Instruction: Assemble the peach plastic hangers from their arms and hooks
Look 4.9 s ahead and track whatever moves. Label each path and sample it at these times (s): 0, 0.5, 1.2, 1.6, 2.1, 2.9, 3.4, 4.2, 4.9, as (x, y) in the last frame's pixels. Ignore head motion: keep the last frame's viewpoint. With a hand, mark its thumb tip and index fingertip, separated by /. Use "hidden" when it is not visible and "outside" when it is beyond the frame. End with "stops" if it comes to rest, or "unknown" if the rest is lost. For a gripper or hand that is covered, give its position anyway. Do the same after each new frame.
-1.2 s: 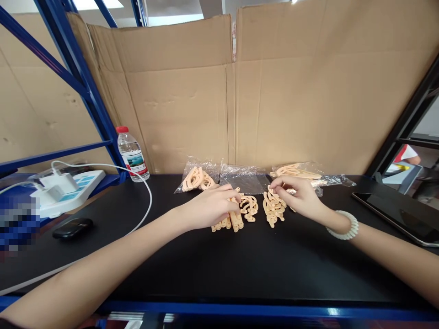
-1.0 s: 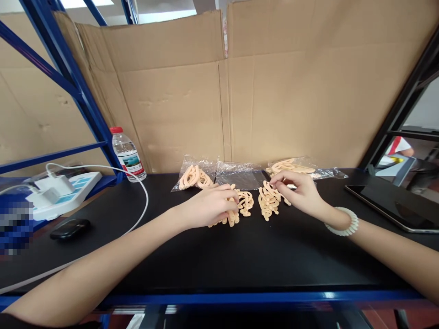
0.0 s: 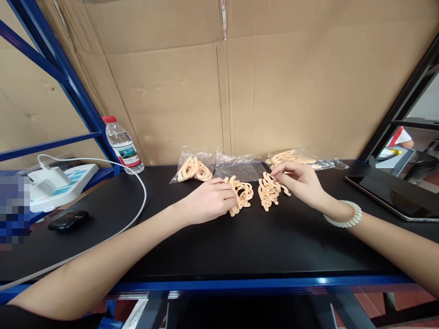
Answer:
peach plastic hanger arm: hidden hidden hidden (232, 194) (232, 212) stops
small peach plastic hook: (285, 191) (285, 191) (285, 191) (285, 191) (285, 191) (285, 191) (288, 190) (284, 184) (275, 184)
left hand: (233, 204)/(233, 207) (236, 203)/(237, 204) (253, 219)/(259, 218) (257, 248)/(258, 246) (254, 215)/(251, 213) (249, 212)/(246, 214) (250, 213)/(247, 212) stops
right hand: (276, 176)/(273, 178) (275, 178)/(272, 181) (256, 223)/(262, 230) (255, 211)/(265, 218) (267, 211)/(267, 217) (284, 186)/(278, 185) (292, 187)/(281, 189) (288, 190)/(286, 186) (278, 176)/(279, 176)

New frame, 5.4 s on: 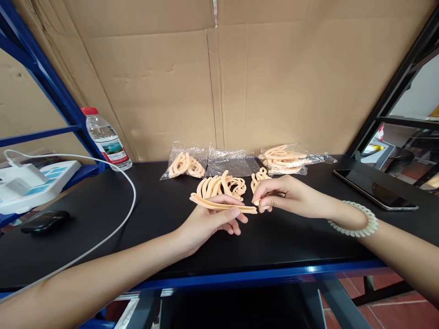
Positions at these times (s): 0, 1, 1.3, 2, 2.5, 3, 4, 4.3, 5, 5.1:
peach plastic hanger arm: (222, 207) (226, 210) (230, 205) (261, 167) (267, 159) (268, 167) (276, 195) (275, 189) (282, 190) (281, 189)
small peach plastic hook: (259, 203) (280, 181) stops
large peach hanger hook: hidden hidden hidden hidden hidden (232, 164) (234, 184) (235, 178) (242, 188) (242, 187)
left hand: (244, 210)/(242, 207) (247, 212)/(243, 214) (250, 208)/(247, 207) (241, 184)/(235, 188) (242, 189)/(235, 192) (237, 187)/(228, 189) (245, 211)/(242, 208) (244, 209)/(243, 203) (243, 213)/(245, 212) (244, 212)/(244, 211)
right hand: (260, 204)/(258, 208) (277, 180)/(270, 187) (251, 196)/(245, 190) (265, 174)/(263, 169) (273, 163)/(274, 163) (271, 161)/(271, 163) (246, 214)/(244, 204) (248, 209)/(246, 203) (249, 211)/(250, 208) (248, 210)/(249, 207)

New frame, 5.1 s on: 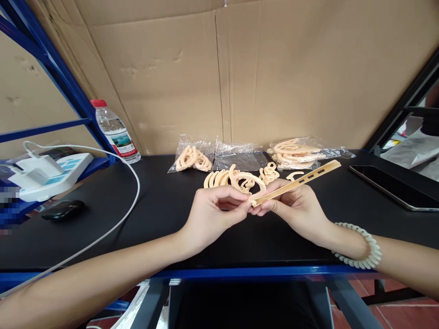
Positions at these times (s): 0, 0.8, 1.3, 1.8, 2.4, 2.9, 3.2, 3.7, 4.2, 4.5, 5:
peach plastic hanger arm: (296, 184) (294, 179) (290, 175) (307, 164) (307, 164) (304, 160) (303, 169) (290, 178) (306, 192) (308, 190) (293, 179)
large peach hanger hook: (252, 181) (247, 175) (244, 169) (269, 150) (271, 148) (282, 144) (283, 154) (284, 173) (286, 192) (285, 196) (277, 190)
peach plastic hanger arm: hidden hidden hidden hidden hidden (230, 172) (225, 179) (222, 187) (217, 196) stops
left hand: (254, 207)/(255, 206) (255, 203)/(257, 202) (256, 197)/(258, 194) (230, 169)/(232, 172) (234, 181)/(238, 188) (233, 175)/(242, 177) (225, 174)/(223, 175) (230, 184)/(220, 179) (253, 205)/(248, 203) (250, 204)/(243, 203) (251, 207)/(242, 206)
right hand: (259, 205)/(260, 201) (259, 201)/(259, 198) (262, 192)/(261, 188) (270, 175)/(270, 179) (272, 173)/(269, 176) (275, 170)/(271, 176) (269, 183)/(265, 180) (259, 194)/(257, 191) (256, 208)/(257, 202) (259, 207)/(258, 200) (257, 209)/(255, 204)

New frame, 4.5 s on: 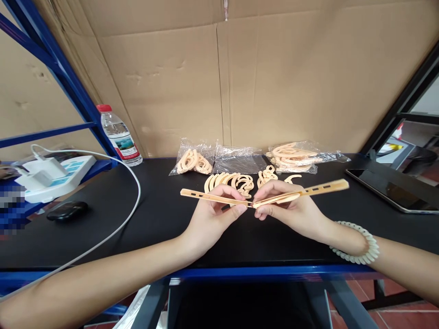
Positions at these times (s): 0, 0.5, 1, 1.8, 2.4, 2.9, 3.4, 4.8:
peach plastic hanger arm: (303, 192) (290, 181) (277, 182) (278, 186) (273, 190) (267, 191) (292, 218) (268, 224)
large peach hanger hook: (281, 197) (275, 192) (268, 193) (267, 193) (261, 198) (246, 196) (257, 209) (249, 205)
peach plastic hanger arm: (215, 198) (216, 199) (219, 199) (220, 202) (216, 201) (230, 201) (240, 220) (233, 229)
left hand: (249, 206)/(242, 204) (250, 208)/(241, 207) (250, 210)/(242, 207) (253, 212)/(242, 210) (249, 210)/(232, 209) (257, 220)/(240, 188) (244, 230)/(227, 186) (229, 229)/(236, 227)
right hand: (257, 208)/(257, 201) (256, 210)/(254, 206) (255, 211)/(253, 206) (251, 214)/(253, 210) (248, 219)/(248, 213) (263, 184)/(258, 184) (286, 213)/(287, 179) (261, 235)/(256, 226)

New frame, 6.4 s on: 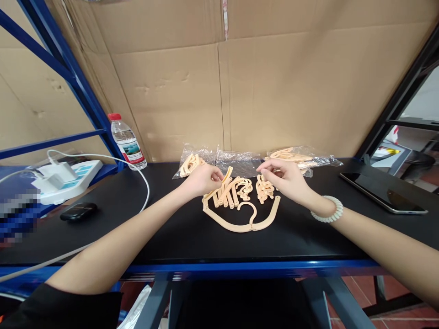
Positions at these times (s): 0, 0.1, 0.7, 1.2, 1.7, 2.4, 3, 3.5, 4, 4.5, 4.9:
peach plastic hanger arm: (222, 186) (227, 188) (239, 178) (229, 181) (235, 187) (235, 187) (234, 201) (233, 197) (234, 192) (226, 183) (228, 184)
left hand: (221, 184)/(224, 183) (225, 187)/(230, 186) (236, 183)/(237, 160) (243, 184)/(243, 181) (246, 189)/(244, 188) (246, 189)/(244, 188) (240, 196)/(250, 194) (242, 196)/(251, 194) (246, 194)/(245, 190) (243, 186)/(235, 184) (243, 186)/(235, 184)
right hand: (262, 171)/(258, 173) (255, 181)/(250, 171) (255, 180)/(255, 178) (263, 168)/(257, 176) (267, 182)/(259, 182) (267, 176)/(266, 177) (269, 183)/(259, 184) (268, 182)/(260, 183) (269, 179)/(262, 181) (271, 178)/(263, 180) (266, 186)/(264, 187)

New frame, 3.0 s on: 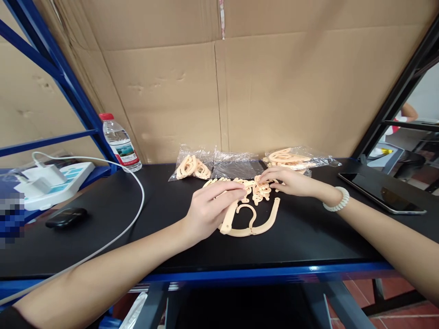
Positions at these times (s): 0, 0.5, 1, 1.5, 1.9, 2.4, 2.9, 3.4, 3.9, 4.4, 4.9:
peach plastic hanger arm: (233, 206) (232, 201) (232, 196) (224, 186) (226, 187) (226, 188) (225, 184) (224, 189) (224, 200) (219, 192) (222, 193)
small peach plastic hook: hidden hidden hidden hidden (261, 181) (270, 167) (273, 169) (260, 181) (267, 187) (269, 167) (272, 172)
left hand: (239, 200)/(250, 198) (241, 200)/(251, 197) (245, 198)/(244, 194) (242, 189)/(234, 187) (241, 189)/(234, 187) (243, 191)/(235, 187) (242, 183)/(237, 187) (248, 197)/(249, 194) (250, 196)/(256, 191) (245, 186)/(250, 179) (246, 188)/(253, 183)
right hand: (268, 185)/(258, 186) (267, 184)/(259, 185) (268, 181)/(260, 183) (270, 179)/(262, 181) (265, 188)/(262, 189) (272, 172)/(275, 173) (268, 177)/(268, 179) (261, 187)/(261, 182) (259, 198)/(254, 185) (262, 170)/(259, 169) (252, 187)/(253, 180)

